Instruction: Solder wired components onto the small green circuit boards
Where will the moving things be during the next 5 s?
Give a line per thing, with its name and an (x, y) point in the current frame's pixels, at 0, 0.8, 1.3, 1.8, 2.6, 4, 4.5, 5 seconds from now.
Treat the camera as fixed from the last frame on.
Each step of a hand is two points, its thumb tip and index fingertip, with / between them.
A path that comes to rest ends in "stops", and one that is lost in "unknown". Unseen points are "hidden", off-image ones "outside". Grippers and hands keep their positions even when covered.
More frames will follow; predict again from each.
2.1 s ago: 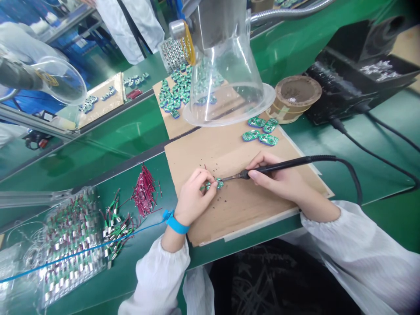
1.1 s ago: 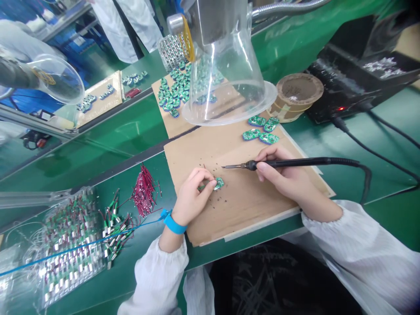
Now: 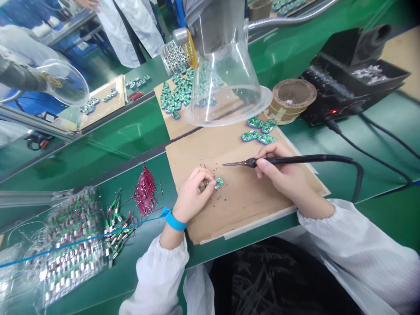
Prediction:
black soldering iron: (270, 161) (266, 164) (269, 167) (267, 170) (270, 166) stops
right hand: (256, 159)/(260, 161) (251, 164)/(256, 165) (257, 165)/(262, 170) (251, 170)/(255, 173) (256, 163)/(261, 168) stops

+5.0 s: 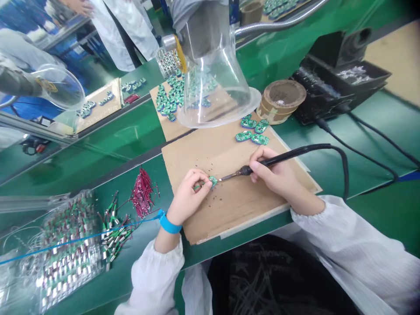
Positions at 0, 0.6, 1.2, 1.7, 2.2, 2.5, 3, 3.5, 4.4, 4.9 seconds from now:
black soldering iron: (264, 164) (258, 166) (262, 163) (264, 162) (260, 165) (258, 166) (260, 167) (267, 158) (236, 183) (232, 179)
small green circuit board: (213, 180) (212, 180) (214, 181) (215, 182) (215, 183) (215, 184) (215, 184) (213, 185) (70, 167) (70, 167)
small green circuit board: (243, 136) (243, 136) (243, 136) (243, 136) (243, 136) (243, 136) (243, 136) (243, 136) (227, 163) (220, 176)
green-wired metal component: (198, 186) (199, 184) (200, 184) (200, 184) (201, 183) (200, 182) (200, 183) (199, 184) (69, 174) (69, 174)
left hand: (210, 182)/(209, 186) (211, 182)/(210, 186) (212, 181)/(209, 186) (211, 181)/(209, 187) (212, 182)/(210, 187) (212, 182)/(209, 187) (212, 181)/(209, 187) (210, 182)/(207, 187) (151, 185)/(149, 182) (153, 181)/(151, 182)
right hand: (248, 162)/(254, 168) (243, 166)/(248, 169) (247, 161)/(252, 166) (249, 159)/(255, 166) (244, 164)/(248, 168) (242, 166)/(245, 169) (242, 167)/(246, 169) (253, 154)/(256, 160) (231, 180)/(218, 178) (224, 184)/(212, 175)

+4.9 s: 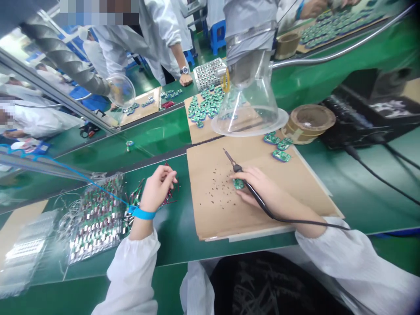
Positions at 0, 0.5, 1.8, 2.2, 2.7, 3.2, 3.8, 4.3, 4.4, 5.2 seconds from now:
black soldering iron: (249, 186) (254, 179) (279, 172) (277, 180) (275, 181) (275, 181) (274, 179) (282, 174) (286, 170) (240, 185)
small green circuit board: (238, 183) (240, 178) (232, 181) (232, 181) (232, 180) (232, 180) (232, 180) (233, 181) (233, 181) (225, 185)
short red wire: (168, 166) hidden hidden hidden hidden hidden hidden hidden hidden (217, 174)
left hand: (178, 174)/(176, 176) (223, 179)/(223, 182) (227, 189)/(226, 194) (226, 189)/(224, 194) (226, 188)/(224, 193) (225, 189)/(224, 193) (225, 189)/(223, 193) (225, 189)/(223, 193) (225, 189)/(223, 193) (140, 191)/(140, 190)
right hand: (240, 191)/(231, 179) (245, 183)/(237, 170) (265, 170)/(266, 168) (262, 179)/(265, 179) (260, 181)/(263, 181) (260, 180)/(263, 181) (258, 179)/(262, 181) (267, 173)/(270, 176) (274, 167)/(275, 169) (233, 187)/(223, 183)

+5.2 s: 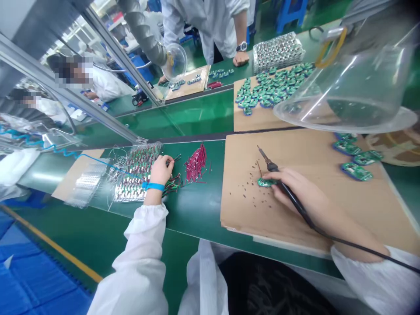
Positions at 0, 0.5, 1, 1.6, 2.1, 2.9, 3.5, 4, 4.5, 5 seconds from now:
black soldering iron: (286, 188) (293, 194) (311, 188) (316, 197) (314, 198) (361, 190) (361, 190) (366, 190) (374, 189) (363, 191)
small green circuit board: (266, 182) (271, 186) (273, 184) (283, 184) (281, 183) stops
short red wire: (259, 169) (265, 172) (267, 170) (269, 166) (269, 166) (265, 164) hidden hidden hidden hidden
left hand: (172, 163)/(172, 163) (161, 157)/(160, 156) (257, 174)/(253, 173) (281, 188)/(277, 190) (275, 183)/(272, 186) (271, 185)/(269, 187) (271, 184)/(269, 186) (271, 183)/(269, 185) (271, 181)/(270, 184) (271, 184)/(269, 187)
right hand: (274, 187)/(264, 180) (280, 191)/(269, 183) (291, 184)/(286, 178) (289, 188)/(289, 189) (290, 189)/(289, 189) (333, 183)/(335, 191) (334, 183)/(335, 190) (340, 182)/(339, 189) (352, 180)/(346, 187) (337, 184)/(337, 190)

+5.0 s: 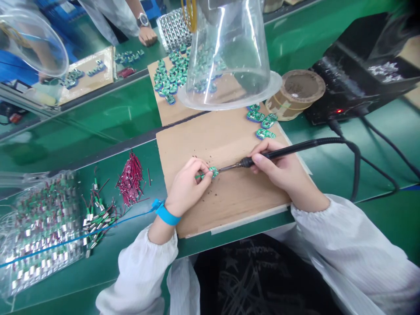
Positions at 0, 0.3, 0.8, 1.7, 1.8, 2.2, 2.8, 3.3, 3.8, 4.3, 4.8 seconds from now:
black soldering iron: (269, 156) (268, 158) (286, 145) (247, 172) (236, 178) (232, 176) (229, 178) (258, 168) (262, 168) (260, 171) (259, 171)
small green circuit board: (213, 172) (213, 172) (213, 174) (161, 194) (105, 161) (40, 141) stops
small green circuit board: (265, 134) (265, 134) (265, 134) (232, 167) (230, 169) (219, 174) (210, 173) stops
green-wired metal component: (199, 177) (200, 177) (199, 179) (142, 199) (87, 169) (39, 150) stops
left hand: (210, 173)/(208, 178) (210, 173)/(208, 178) (209, 173)/(208, 178) (165, 186)/(168, 177) (117, 169)/(115, 156) (105, 188)/(103, 185) (155, 176)/(159, 175) (204, 178)/(202, 182) (204, 181)/(204, 186) stops
right hand: (252, 156)/(254, 160) (249, 158)/(252, 162) (273, 141)/(270, 143) (239, 170)/(227, 165) (234, 174)/(221, 171) (220, 181)/(213, 173) (220, 179)/(208, 174) (238, 167)/(241, 156) (245, 167)/(247, 169) (242, 170)/(243, 171) (241, 172)/(242, 172)

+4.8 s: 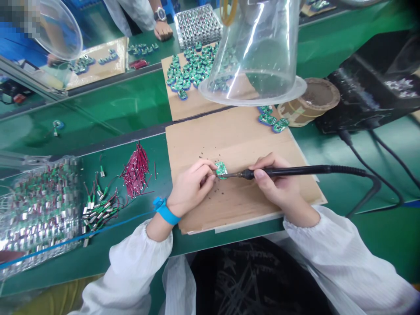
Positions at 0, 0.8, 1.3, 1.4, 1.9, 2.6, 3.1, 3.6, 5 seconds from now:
black soldering iron: (272, 172) (272, 171) (250, 169) (235, 174) (237, 174) (248, 178) (231, 184) (247, 182) (282, 163)
small green circuit board: (221, 170) (221, 170) (220, 171) (221, 173) (219, 175) (222, 176) (211, 182) (224, 180) (220, 180)
short red wire: hidden hidden hidden hidden (212, 162) (220, 162) (204, 168) hidden (209, 163)
left hand: (212, 177)/(210, 183) (212, 176)/(210, 182) (212, 176)/(212, 180) (211, 174)/(212, 177) (172, 154)/(173, 152) (152, 156)/(153, 153) (111, 174)/(114, 175) (223, 179)/(223, 180) (216, 178)/(214, 180)
right hand: (253, 171)/(254, 172) (253, 169)/(254, 172) (236, 165)/(228, 159) (226, 173)/(216, 166) (230, 177)/(220, 171) (230, 178)/(229, 169) (223, 188)/(216, 181) (228, 180)/(228, 178) (266, 161)/(268, 155)

